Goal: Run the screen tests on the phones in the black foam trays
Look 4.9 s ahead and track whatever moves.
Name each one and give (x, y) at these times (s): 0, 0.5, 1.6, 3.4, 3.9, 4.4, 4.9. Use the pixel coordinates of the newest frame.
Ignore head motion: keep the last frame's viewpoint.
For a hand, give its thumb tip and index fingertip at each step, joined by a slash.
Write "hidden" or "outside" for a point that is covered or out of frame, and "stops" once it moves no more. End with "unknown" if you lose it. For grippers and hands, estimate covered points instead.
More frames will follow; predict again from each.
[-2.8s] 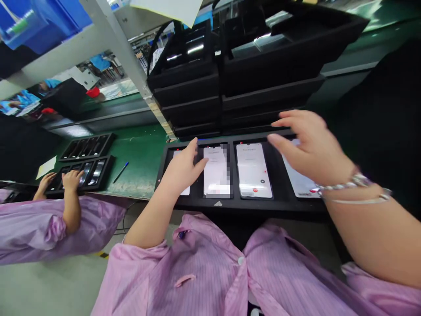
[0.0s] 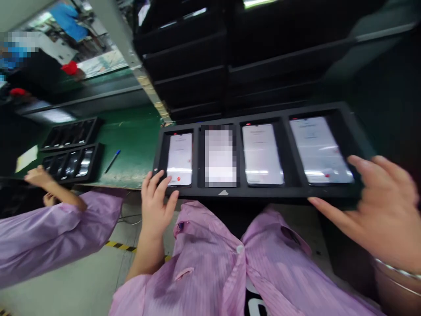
left hand: (174, 192)/(171, 178) (175, 188)/(172, 171) (193, 198)/(178, 175) (199, 229)/(194, 195) (225, 214)/(210, 179) (221, 204)/(208, 174) (216, 174)/(206, 149)
right hand: (306, 197)/(351, 158) (312, 190)/(336, 161) (274, 203)/(275, 171) unknown

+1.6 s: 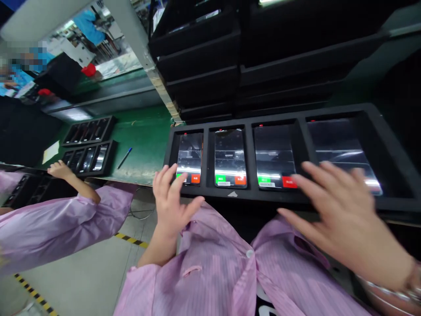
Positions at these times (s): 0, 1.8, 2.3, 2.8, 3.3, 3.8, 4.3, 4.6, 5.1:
left hand: (202, 195)/(188, 172) (208, 226)/(204, 192) (234, 213)/(220, 177) (230, 203)/(217, 173) (227, 173)/(217, 148) (222, 181)/(219, 168) (230, 188)/(222, 166) (232, 196)/(225, 174) (231, 197)/(224, 174)

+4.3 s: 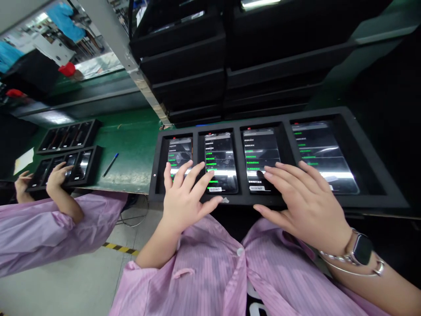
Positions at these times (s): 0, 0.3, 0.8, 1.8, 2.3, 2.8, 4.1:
left hand: (222, 196)/(213, 173) (225, 204)/(217, 181) (224, 205)/(215, 181) (224, 204)/(216, 180) (232, 208)/(221, 176) (241, 187)/(233, 155) (206, 200)/(196, 177)
right hand: (256, 200)/(263, 175) (253, 201)/(259, 185) (252, 203)/(257, 186) (254, 199)/(259, 183) (253, 200)/(259, 184) (243, 203)/(246, 168) unknown

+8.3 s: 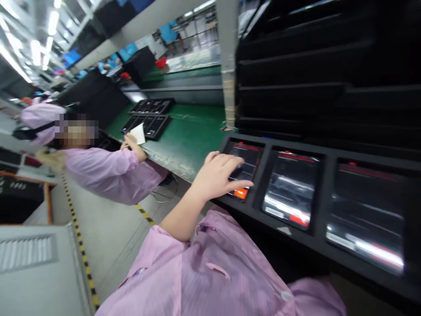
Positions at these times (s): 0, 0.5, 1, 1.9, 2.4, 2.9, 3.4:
left hand: (252, 184)/(242, 165) (250, 185)/(241, 169) (248, 175)/(242, 161) (278, 226)/(282, 198) (231, 190)/(228, 173) (222, 185)/(223, 173) (275, 207)/(274, 184)

